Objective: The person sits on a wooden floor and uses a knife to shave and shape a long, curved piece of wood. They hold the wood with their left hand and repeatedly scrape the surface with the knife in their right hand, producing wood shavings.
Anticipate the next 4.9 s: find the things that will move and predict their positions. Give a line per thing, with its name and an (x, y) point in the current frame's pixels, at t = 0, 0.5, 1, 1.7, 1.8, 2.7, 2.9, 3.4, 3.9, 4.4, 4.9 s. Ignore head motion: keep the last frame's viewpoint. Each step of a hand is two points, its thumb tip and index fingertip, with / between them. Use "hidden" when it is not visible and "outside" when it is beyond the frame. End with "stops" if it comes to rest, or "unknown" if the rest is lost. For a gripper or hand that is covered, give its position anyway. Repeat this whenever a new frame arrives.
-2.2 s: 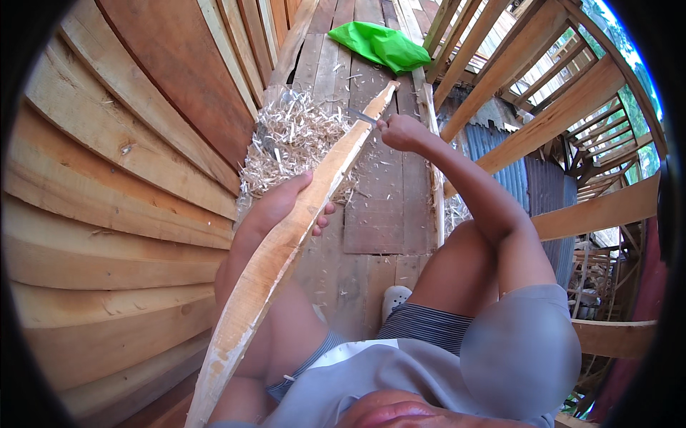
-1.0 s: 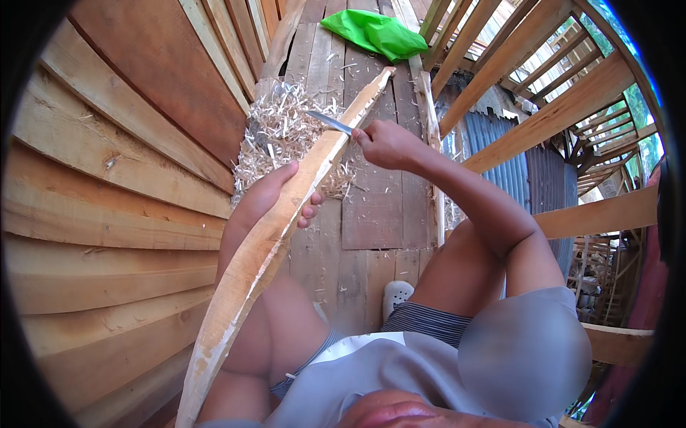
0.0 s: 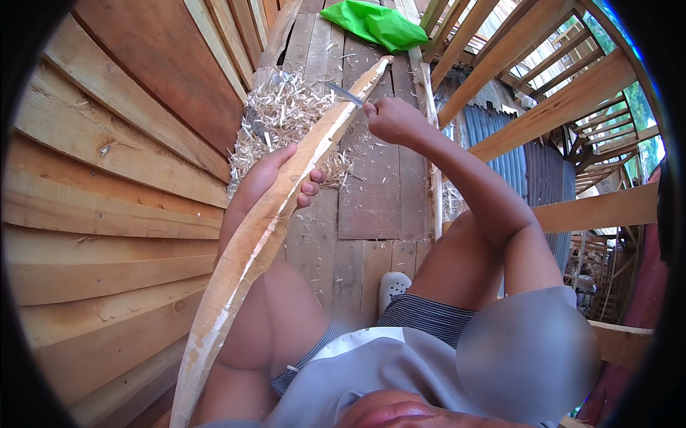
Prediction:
long curved piece of wood: (274, 209) (274, 207) (264, 209) (247, 202) (220, 193) (187, 199) (186, 210) (198, 218) (204, 225) (206, 226) (231, 193)
knife with steel blade: (353, 98) (356, 91) (349, 95) (337, 88) (332, 83) hidden hidden hidden hidden hidden (338, 78)
left hand: (292, 144)/(322, 151) (292, 143)/(322, 147) (282, 147)/(313, 150) (268, 123)/(295, 131) (248, 138)/(262, 134) (252, 334)/(230, 323) (254, 335)/(233, 324) (252, 335)/(227, 325) (253, 321)/(225, 316) (250, 306)/(231, 295) (157, 196)/(186, 181)
right hand: (361, 109)/(375, 126) (363, 105)/(375, 124) (364, 108)/(374, 121) (321, 105)/(337, 122) (315, 96)/(329, 110) (318, 84)/(336, 97) (317, 86)/(338, 99) (316, 88)/(334, 101) (315, 93)/(333, 105) (313, 96)/(326, 108) (323, 94)/(332, 109)

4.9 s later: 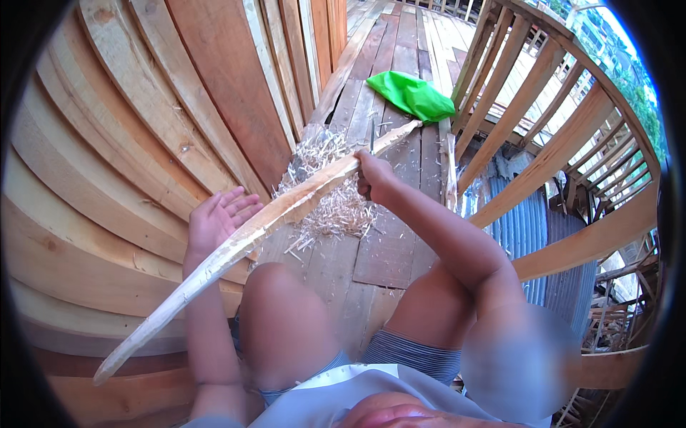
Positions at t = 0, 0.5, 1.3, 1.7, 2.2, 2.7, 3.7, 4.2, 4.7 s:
long curved piece of wood: (273, 214) (324, 230) (299, 212) (298, 214) (301, 217) (303, 212) (305, 220) stops
knife with steel blade: (372, 141) (387, 160) (337, 177) (358, 168) (367, 158) (358, 163) (382, 143) (368, 159) (367, 160)
left hand: (222, 192)/(244, 190) (332, 201)/(356, 207) (318, 181)/(342, 194) (317, 181)/(340, 191) (323, 179)/(344, 187) (321, 169)/(345, 186) (331, 179)/(353, 186) (331, 186)/(351, 191) (331, 188)/(350, 193)
right hand: (359, 152)/(364, 165) (388, 164)/(389, 185) (372, 170)/(381, 194) (378, 167)/(386, 186) (381, 158)/(391, 180) (378, 161)/(386, 179) (405, 150)/(411, 165) (391, 151)/(404, 168) (387, 154)/(398, 173)

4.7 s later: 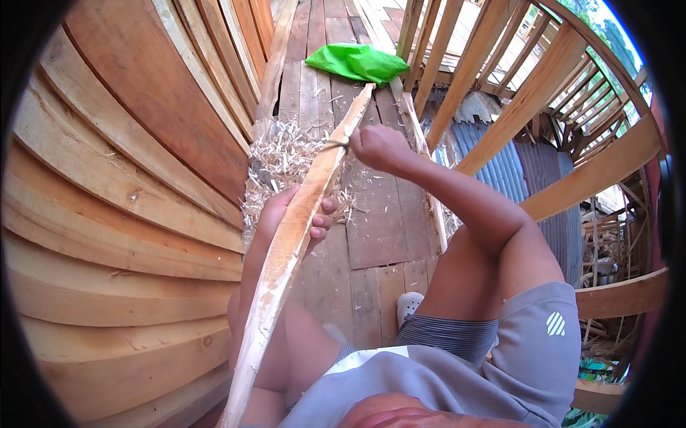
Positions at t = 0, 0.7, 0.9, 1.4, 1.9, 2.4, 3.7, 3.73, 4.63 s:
long curved piece of wood: (292, 235) (303, 245) (306, 250) (301, 235) (296, 231) (289, 250) (291, 253) (291, 253) (287, 260)
knife with steel blade: (334, 143) (347, 126) (345, 141) (337, 159) (328, 179) (348, 133) (351, 107) (347, 105) (336, 157)
left hand: (308, 188)/(331, 187) (320, 196)/(343, 192) (322, 194)/(344, 193) (309, 197)/(331, 196) (306, 181)/(327, 196) (319, 191)/(328, 200) (316, 194)/(328, 198) (314, 194)/(326, 198) (317, 198)/(324, 210)
right hand: (354, 132)/(371, 149) (372, 120)/(381, 137) (370, 129)/(380, 142) (384, 113)/(393, 126) (346, 173)/(334, 157) (371, 142)/(377, 139) (371, 106)/(371, 123) (364, 112)/(366, 123) (357, 147)/(368, 160)

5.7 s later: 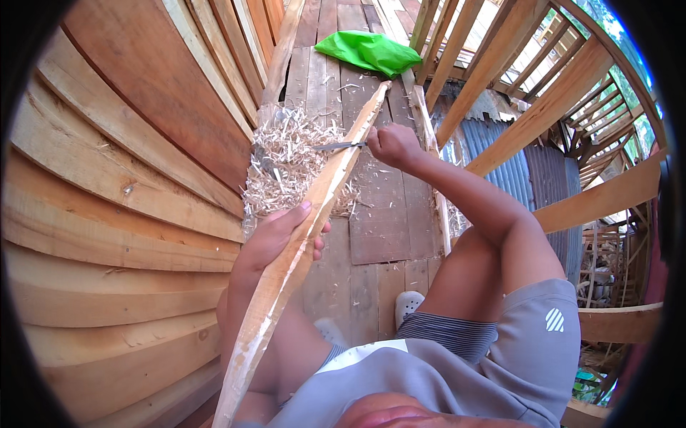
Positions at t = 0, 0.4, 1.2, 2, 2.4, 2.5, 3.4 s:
knife with steel blade: (345, 146) (340, 137) (323, 163) (343, 149) (345, 147) (342, 147) (337, 149)
left hand: (306, 203)/(321, 213) (298, 191)/(315, 202) (314, 180)/(329, 204) (341, 207)/(330, 219) (338, 205)/(328, 218) (335, 205)/(325, 218) (327, 214)/(320, 227)
right hand: (371, 132)/(383, 147) (369, 124)/(379, 137) (354, 148)/(376, 166) (371, 135)/(383, 152) (373, 134)/(383, 149) (369, 133)/(381, 148) (366, 135)/(377, 147)

